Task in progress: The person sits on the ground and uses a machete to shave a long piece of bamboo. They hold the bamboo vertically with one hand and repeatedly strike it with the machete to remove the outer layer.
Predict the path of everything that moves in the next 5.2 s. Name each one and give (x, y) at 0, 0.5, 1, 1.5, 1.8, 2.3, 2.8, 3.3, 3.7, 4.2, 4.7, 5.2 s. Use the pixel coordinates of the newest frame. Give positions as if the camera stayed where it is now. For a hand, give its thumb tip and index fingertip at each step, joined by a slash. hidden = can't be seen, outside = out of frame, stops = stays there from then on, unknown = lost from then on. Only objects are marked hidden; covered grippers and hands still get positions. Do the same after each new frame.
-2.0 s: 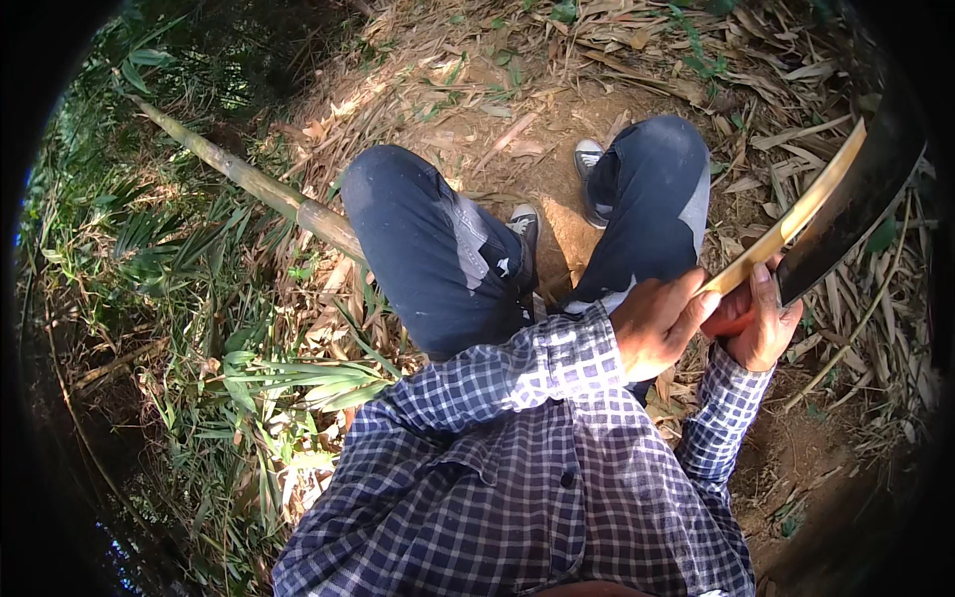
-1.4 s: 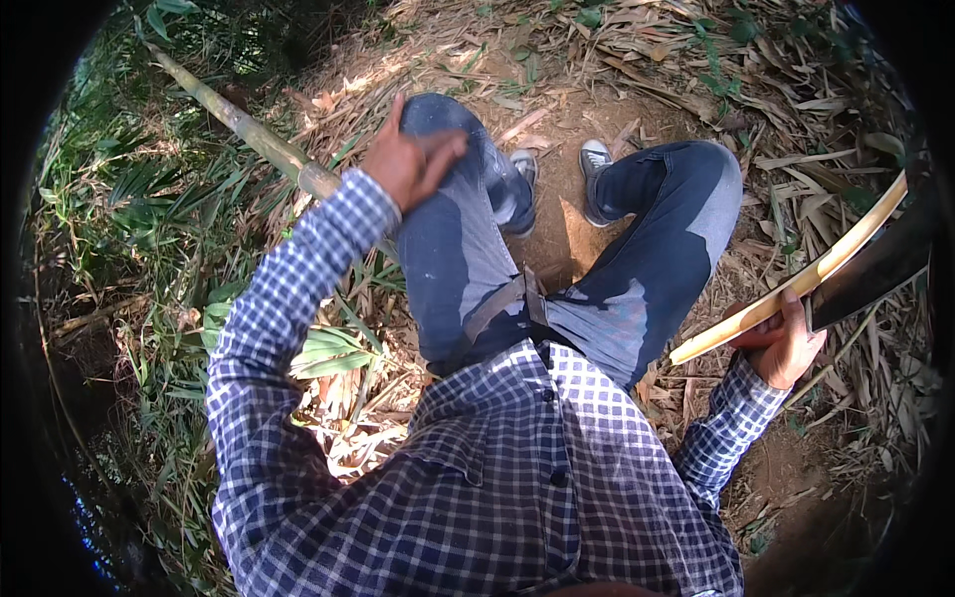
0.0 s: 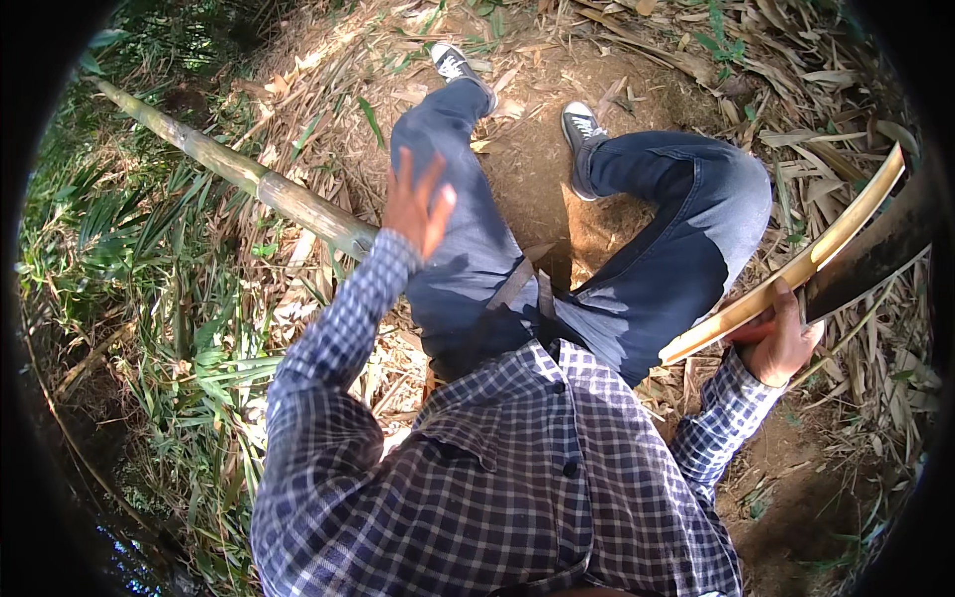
machete with orange handle: (865, 261) (882, 330) (864, 372) (867, 339) (863, 280) (797, 183) (704, 108) (495, 106) (394, 166) (360, 183) (374, 189) (370, 200)
split bamboo strip: (795, 273) (822, 317) (806, 363) (813, 333) (798, 291) (723, 250) (647, 145) (496, 57) (384, 62) (333, 70) (358, 107) (353, 132)
left hand: (445, 192)/(431, 164) (647, 261)/(656, 238) (683, 146)/(671, 133) (483, 90)/(465, 82) (441, 220)/(443, 208) (632, 292)/(639, 273) (615, 277)/(623, 275) (481, 152)/(516, 148) (409, 170)/(435, 163) (384, 177)/(410, 183) (400, 193)/(418, 227) (396, 222)/(417, 217)
right hand: (785, 281)/(793, 268) (810, 320)/(819, 312) (793, 368)/(795, 361) (794, 338)/(798, 334) (782, 302)/(784, 297) (711, 264)/(713, 251) (662, 225)/(672, 191) (609, 172)/(617, 135) (508, 157)/(519, 119) (471, 138)/(476, 110) (467, 158)/(469, 121) (452, 166)/(462, 134)

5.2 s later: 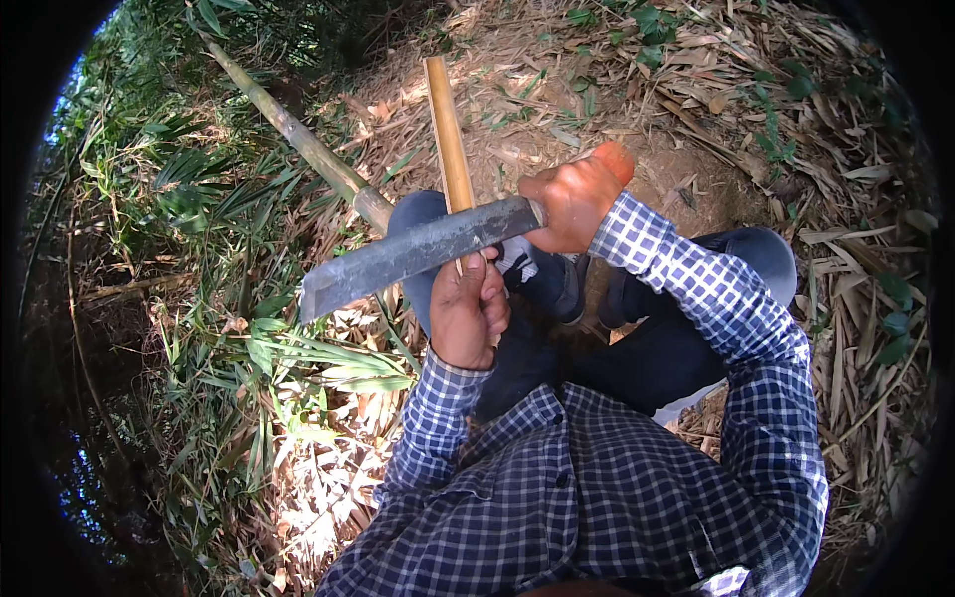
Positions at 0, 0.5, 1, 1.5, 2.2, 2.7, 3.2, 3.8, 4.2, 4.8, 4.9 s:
machete with orange handle: (455, 236) (460, 222) (480, 162) (472, 242) (486, 198) (479, 207) (501, 134) (517, 101) (464, 220) (484, 168) (483, 209)
split bamboo strip: (457, 179) (456, 187) (467, 202) (467, 192) (474, 188) (479, 206) (490, 217) (497, 234) (468, 180) (494, 199) (503, 194)
left hand: (474, 255)/(490, 257) (473, 278)/(492, 281) (476, 287)/(496, 295) (480, 286)/(499, 295) (480, 302)/(499, 312) (484, 313)/(504, 321) (491, 329)/(510, 341) (495, 348)/(510, 361) (474, 279)/(495, 278) (497, 306)/(515, 305) (501, 309)/(520, 307)
right hand: (524, 225)/(537, 201) (538, 207)/(548, 189) (545, 192)/(557, 172) (546, 211)/(556, 193) (556, 194)/(567, 173) (551, 191)/(567, 174) (564, 157)/(579, 143) (586, 121)/(598, 108) (540, 212)/(560, 191) (554, 178)/(575, 169) (553, 183)/(573, 172)

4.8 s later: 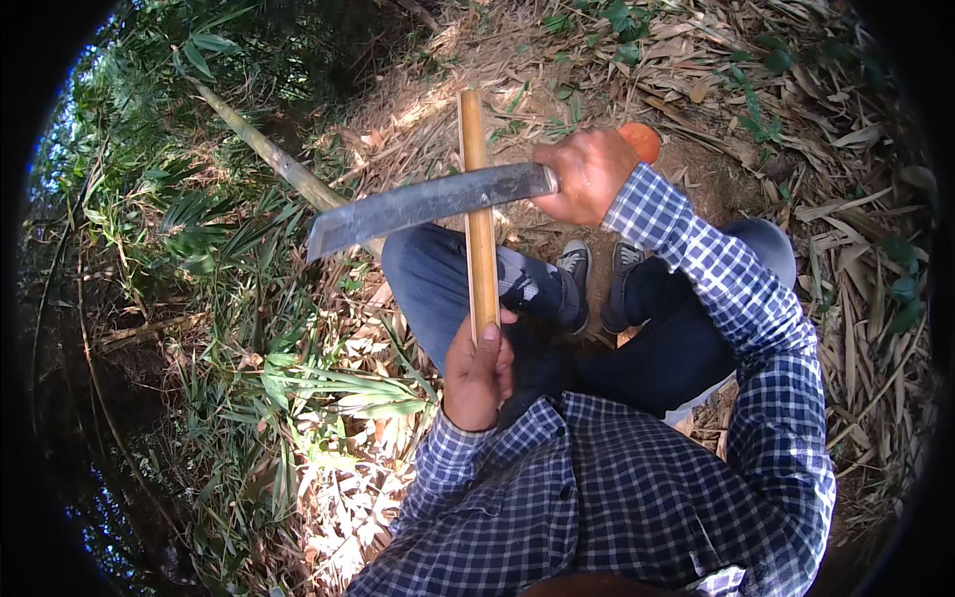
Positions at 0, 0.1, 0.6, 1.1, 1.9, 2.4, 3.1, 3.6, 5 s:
machete with orange handle: (467, 191) (470, 232) (484, 150) (488, 81) (556, 25) (486, 97) (467, 153) (469, 215) (460, 175)
split bamboo strip: (479, 221) (488, 214) (502, 229) (477, 216) (518, 192) (466, 158) (464, 205) (457, 206) (473, 227)
left hand: (491, 325)/(510, 322) (495, 327)/(515, 324) (502, 337)/(522, 332) (482, 316)/(495, 304) (493, 297)/(478, 270) (477, 257)/(480, 239) (483, 319)/(483, 279) (485, 342)/(483, 296) (467, 327)/(488, 285)
right hand: (536, 193)/(557, 181) (536, 198)/(555, 184) (552, 159)/(566, 148) (559, 128)/(568, 114) (563, 86)/(556, 103) (554, 148)/(568, 138) (547, 171)/(565, 161) (546, 196)/(554, 178) (541, 181)/(555, 169)

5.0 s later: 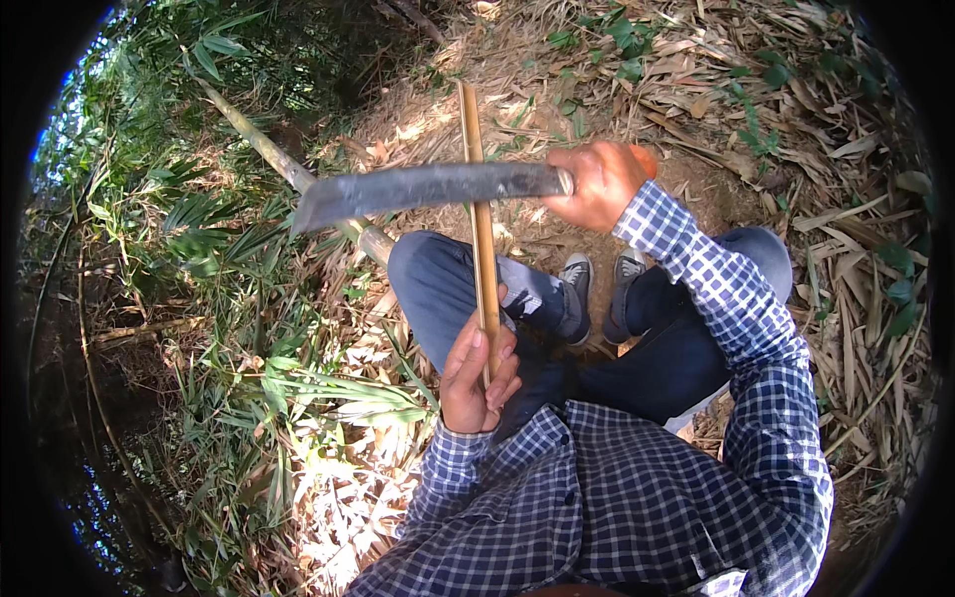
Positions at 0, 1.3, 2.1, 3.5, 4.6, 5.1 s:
machete with orange handle: (470, 182) (473, 231) (511, 102) (471, 249) (485, 184) (577, 58)
split bamboo strip: (482, 231) (471, 228) (476, 250) (481, 219) (506, 252) (465, 270)
left hand: (476, 328)/(496, 289) (463, 308)/(487, 276) (462, 340)/(488, 307) (487, 320)/(503, 291) (498, 353)/(514, 324) (453, 371)/(477, 344)
right hand: (547, 189)/(561, 178) (543, 216)/(551, 200) (569, 144)/(578, 133) (539, 233)/(547, 209) (556, 182)/(566, 167) (600, 107)/(616, 111)

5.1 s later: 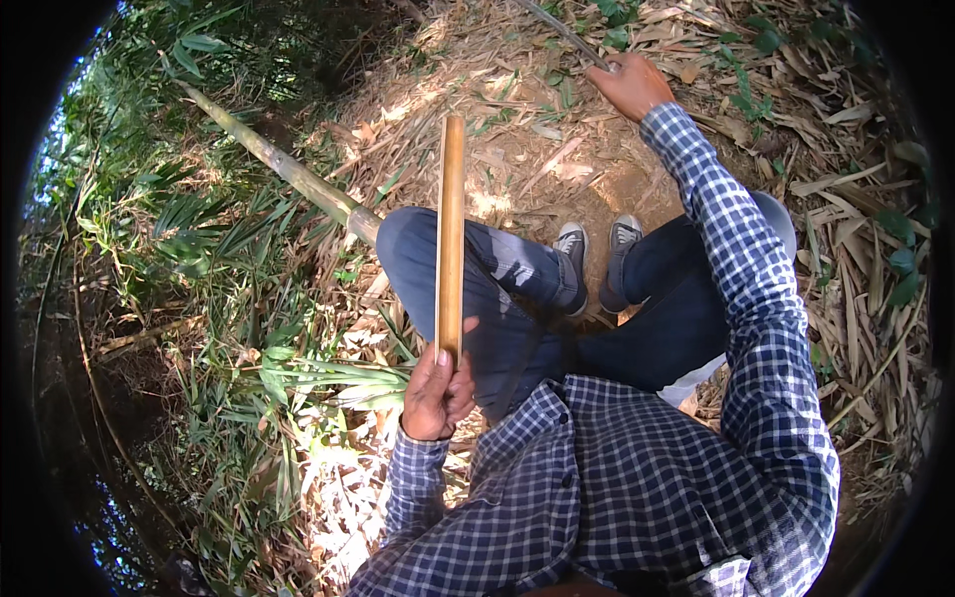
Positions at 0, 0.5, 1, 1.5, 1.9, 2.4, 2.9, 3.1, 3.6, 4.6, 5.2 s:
machete with orange handle: (555, 25) (460, 136) (463, 119) (474, 79) (445, 147) (458, 186) (446, 214) (452, 174) (465, 131) (451, 224) (453, 223)
split bamboo strip: (451, 246) (481, 238) (399, 191) (404, 82) (430, 112) (441, 128) (440, 148) (449, 161) (470, 188) (429, 175) (434, 188)
left hand: (444, 351)/(468, 322) (422, 303)/(446, 310) (201, 224)/(289, 180) (494, 131)/(504, 123) (453, 166)/(471, 170) (468, 203)/(483, 206) (468, 223)/(484, 223) (476, 232)/(491, 234) (490, 282)/(504, 286) (452, 259)/(475, 263) (458, 276)/(480, 284)
right hand: (583, 73)/(599, 77) (535, 158)/(537, 134) (527, 158)/(545, 135) (505, 143)/(511, 161) (520, 167)/(536, 149) (537, 174)/(541, 154) (517, 194)/(523, 171) (524, 169)/(532, 149) (539, 137)/(546, 122) (530, 211)/(530, 189) (536, 213)/(541, 192)

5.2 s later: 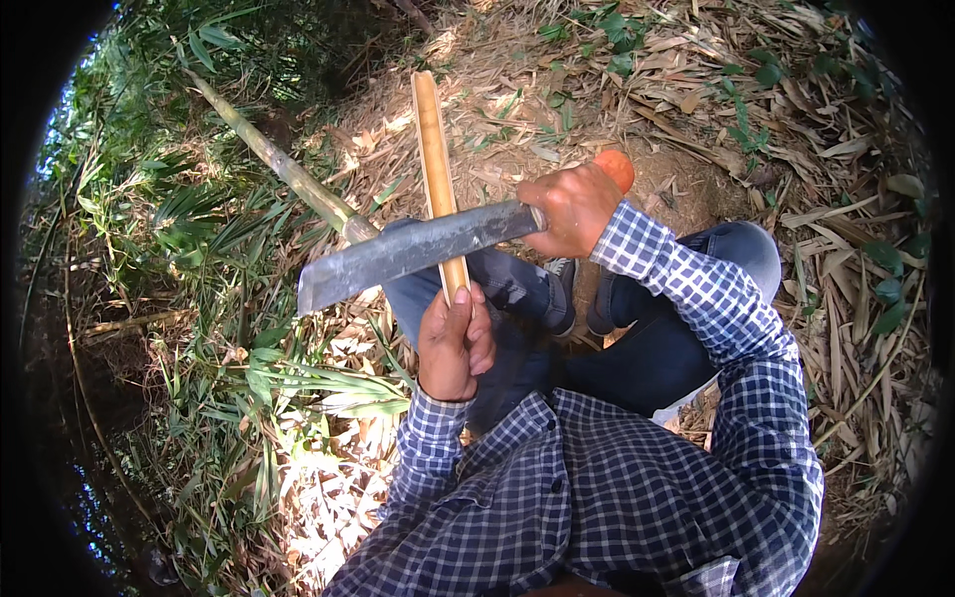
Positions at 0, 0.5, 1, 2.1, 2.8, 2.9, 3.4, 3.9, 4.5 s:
machete with orange handle: (455, 234) (463, 187) (464, 206) (466, 211) (462, 211) (471, 203) (474, 171) (446, 240) (453, 225)
split bamboo strip: (442, 199) (454, 205) hidden (472, 210) (484, 220) (485, 217) (489, 230) (433, 181) (439, 181)
left hand: (458, 286)/(478, 295) (471, 302)/(491, 310) unknown
right hand: (536, 231)/(543, 210) (540, 198)/(548, 181) (541, 203)/(550, 186) (532, 208)/(546, 192) (534, 200)/(544, 183) (539, 190)/(547, 173) (545, 172)/(554, 156) (522, 231)/(537, 211) (530, 216)/(538, 196)

